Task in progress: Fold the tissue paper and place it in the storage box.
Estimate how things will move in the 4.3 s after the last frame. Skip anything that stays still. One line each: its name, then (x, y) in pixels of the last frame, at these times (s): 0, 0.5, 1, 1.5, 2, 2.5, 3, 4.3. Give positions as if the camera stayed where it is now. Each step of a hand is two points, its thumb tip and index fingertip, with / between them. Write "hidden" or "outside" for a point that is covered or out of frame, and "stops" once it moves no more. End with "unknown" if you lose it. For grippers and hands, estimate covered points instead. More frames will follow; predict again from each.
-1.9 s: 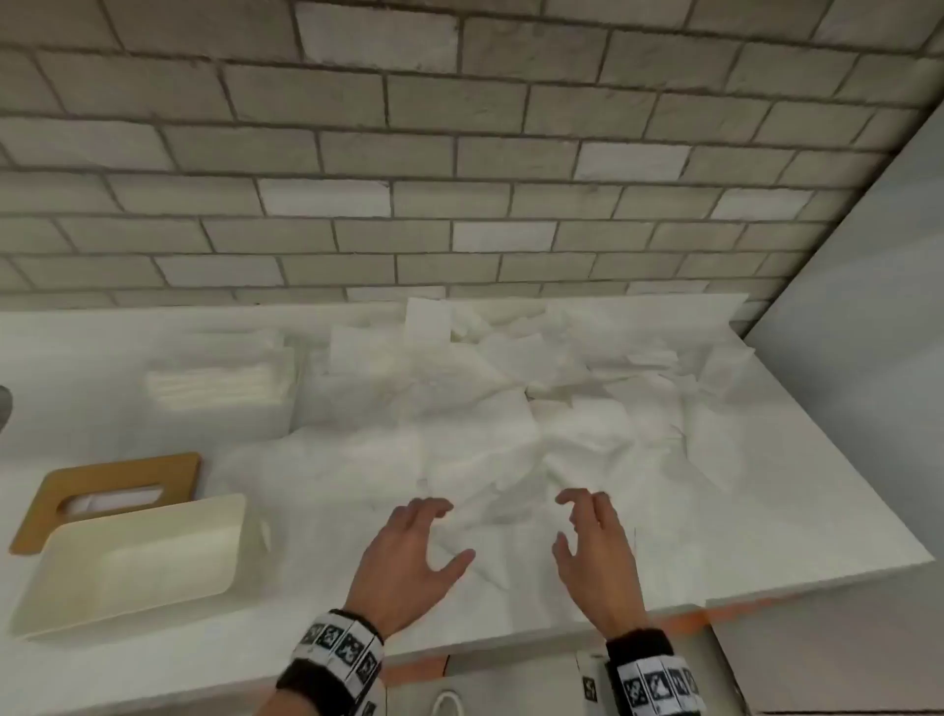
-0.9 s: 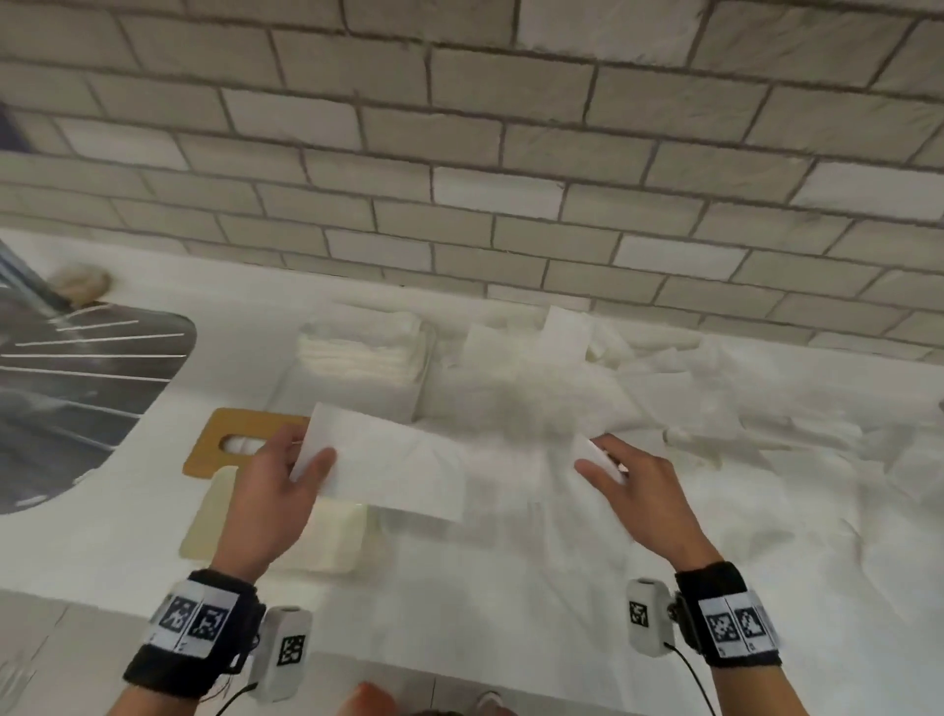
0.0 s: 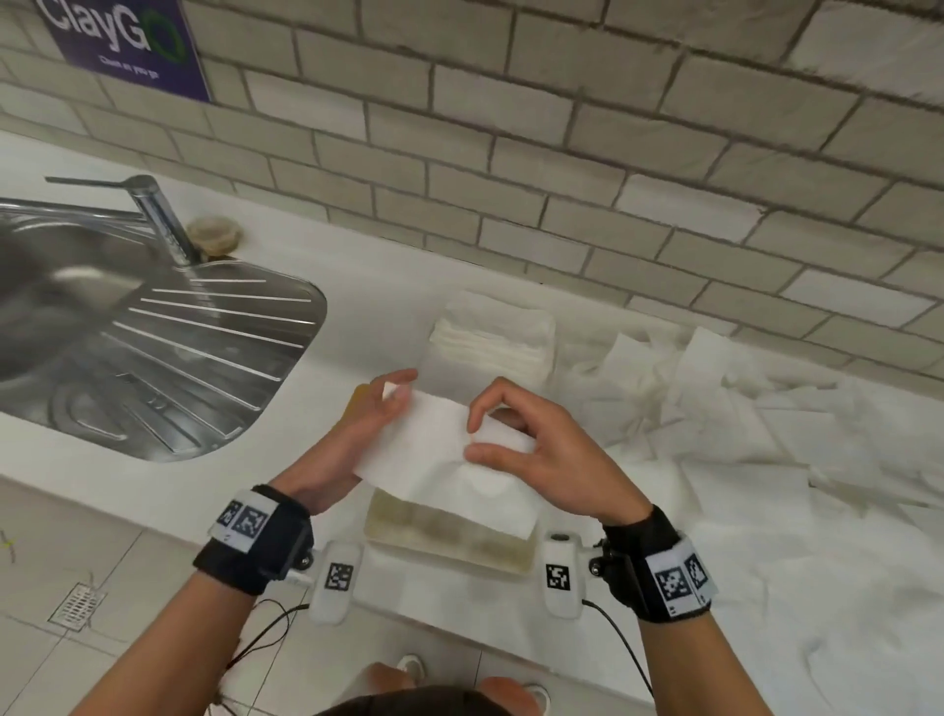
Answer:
white tissue sheet: (443, 461) (451, 514) (475, 528) (475, 528) (475, 528) hidden hidden hidden
white tissue sheet: hidden (539, 446) (540, 446) (559, 431) (561, 426) (486, 478) (459, 505) (438, 517)
left hand: (411, 386)/(417, 368) (397, 533)/(409, 458) (463, 459)/(456, 444) (561, 469)/(527, 371) (497, 378)/(495, 361) (449, 468)/(447, 446) (407, 466)/(403, 458) (586, 450)/(575, 433)
right hand: (468, 449)/(478, 427) (499, 495)/(496, 479) (565, 445)/(576, 420) (552, 440)/(565, 434) (623, 422)/(676, 365) (540, 485)/(551, 453) (514, 493)/(542, 454) (708, 466)/(700, 453)

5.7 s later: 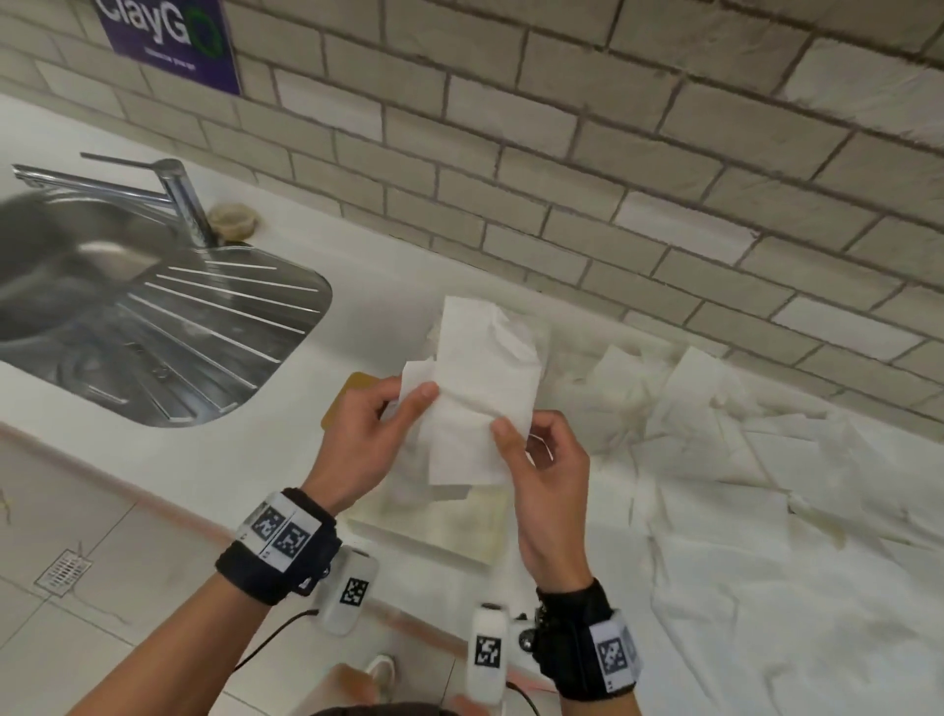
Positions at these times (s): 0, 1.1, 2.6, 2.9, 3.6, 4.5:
white tissue sheet: (479, 391) (341, 442) (392, 437) (426, 436) (422, 482) (434, 512)
left hand: (427, 383)/(430, 412) (359, 434)/(360, 428) (402, 441)/(391, 403) (434, 415)/(440, 405) (406, 453)/(399, 449) (531, 512)/(528, 504)
right hand: (502, 425)/(512, 431) (391, 424)/(409, 391) (429, 407)/(441, 415) (448, 408)/(465, 412) (486, 496)/(505, 499) (599, 512)/(598, 500)

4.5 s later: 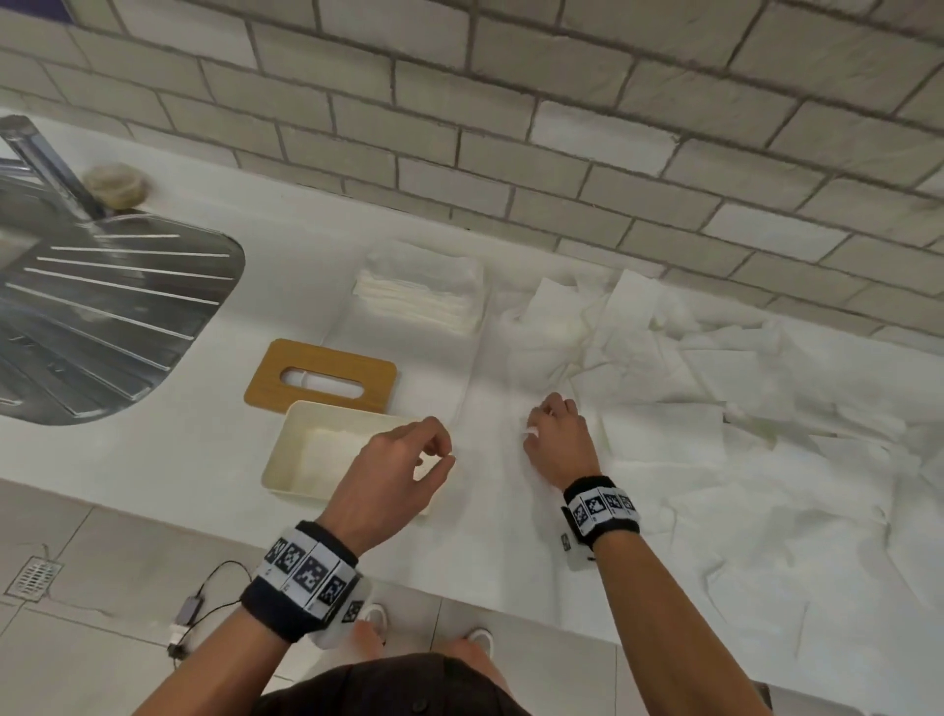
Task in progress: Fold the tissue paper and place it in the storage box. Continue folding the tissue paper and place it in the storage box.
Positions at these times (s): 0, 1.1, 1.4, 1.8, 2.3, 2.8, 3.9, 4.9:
white tissue sheet: (534, 435) (452, 381) (407, 396) (409, 536) (410, 537) (370, 445) (327, 455) (327, 455)
white tissue sheet: hidden hidden hidden hidden hidden hidden (647, 543) (597, 468)
left hand: (452, 460)/(447, 452) (447, 440)/(443, 340) (315, 397)/(323, 362) (323, 546)/(324, 533) (341, 535)/(341, 521) (301, 435)/(282, 394) (657, 459)/(619, 425) (608, 436)/(622, 438)
right hand: (541, 448)/(539, 437) (402, 391)/(405, 289) (434, 402)/(459, 335) (443, 555)/(437, 538) (431, 553)/(445, 519) (415, 467)/(417, 427) (662, 569)/(664, 549) (639, 460)/(640, 467)

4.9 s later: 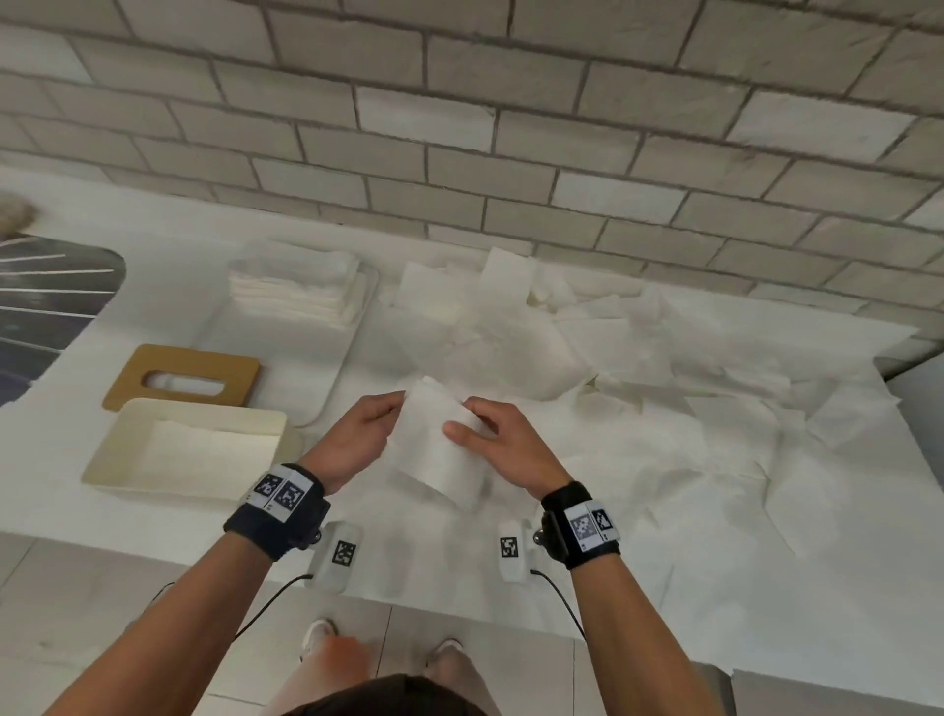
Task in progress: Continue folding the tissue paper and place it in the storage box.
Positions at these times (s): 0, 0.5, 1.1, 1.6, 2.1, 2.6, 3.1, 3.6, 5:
white tissue sheet: (437, 440) (323, 407) (220, 453) (201, 459) (201, 459) (201, 459) (201, 459) (201, 459) hidden
white tissue sheet: hidden hidden hidden hidden (484, 439) (507, 457) (468, 478) (382, 439) (227, 427)
left hand: (415, 402)/(438, 405) (244, 378)/(244, 368) (155, 470)/(137, 421) (297, 472)/(291, 472) (452, 467)/(441, 420) (488, 426)/(480, 416) (446, 453)/(430, 455) (369, 407)/(359, 397) (91, 387)/(118, 393)
right hand: (448, 424)/(454, 431) (351, 435)/(375, 411) (237, 471)/(249, 427) (490, 440)/(491, 403) (498, 419)/(502, 405) (533, 435)/(552, 423) (502, 456)/(522, 464) (457, 469)/(477, 452) (180, 452)/(198, 428)

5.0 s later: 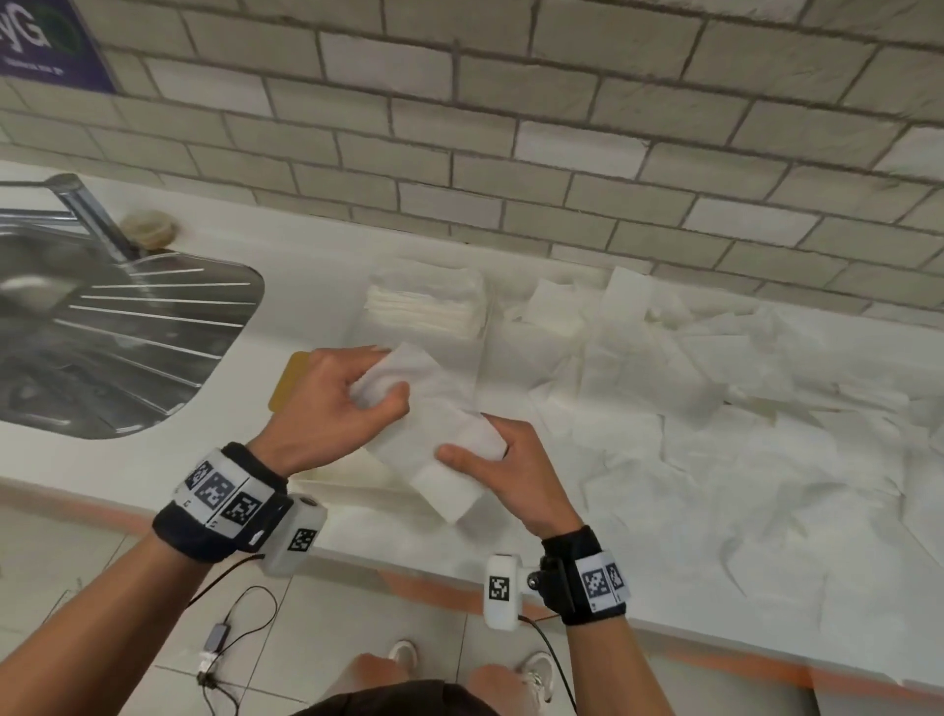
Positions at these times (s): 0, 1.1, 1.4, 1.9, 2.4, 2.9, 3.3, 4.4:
white tissue sheet: (428, 428) (366, 459) (366, 459) (366, 459) (366, 459) (366, 459) (366, 459) hidden
white tissue sheet: hidden (620, 487) (640, 490) (652, 519) (600, 511) (534, 427) (523, 387) hidden
white tissue sheet: hidden hidden hidden hidden hidden (636, 475) (565, 474) (378, 446)
left hand: (401, 386)/(400, 393) (528, 468)/(530, 450) (639, 521)/(640, 451) (703, 543)/(684, 467) (579, 459)/(588, 473) (545, 412)/(524, 421) (524, 380)/(518, 413) (328, 441)/(311, 419)
right hand: (444, 448)/(445, 427) (639, 500)/(648, 467) (654, 490)/(656, 484) (687, 475)/(662, 484) (636, 505)/(672, 541) (638, 474)/(653, 471) (583, 420)/(577, 420) (419, 447)/(451, 422)

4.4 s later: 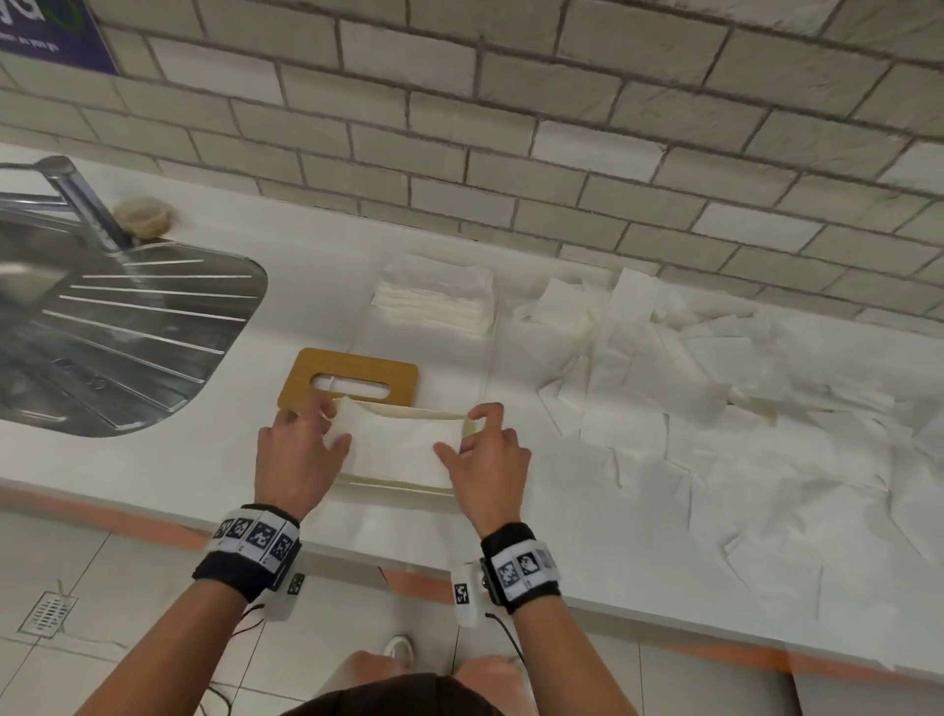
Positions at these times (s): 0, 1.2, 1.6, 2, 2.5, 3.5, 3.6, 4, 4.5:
white tissue sheet: hidden (624, 466) (617, 418) (601, 413) hidden hidden hidden hidden hidden
white tissue sheet: hidden hidden (657, 389) (722, 385) (650, 435) (577, 532) (572, 547) (569, 546) (415, 442)
left hand: (346, 441)/(330, 418) (615, 431)/(577, 406) (609, 432)/(592, 381) (597, 397)/(576, 426) (605, 408)/(612, 400) (533, 526)/(522, 509) (523, 529)/(516, 524) (514, 541)/(517, 533) (368, 439)/(341, 414)
right hand: (438, 447)/(470, 421) (660, 482)/(658, 473) (652, 398)/(668, 367) (704, 371)/(702, 347) (618, 421)/(640, 394) (605, 551)/(632, 537) (604, 557)/(625, 544) (598, 553)/(616, 545) (474, 452)/(474, 426)

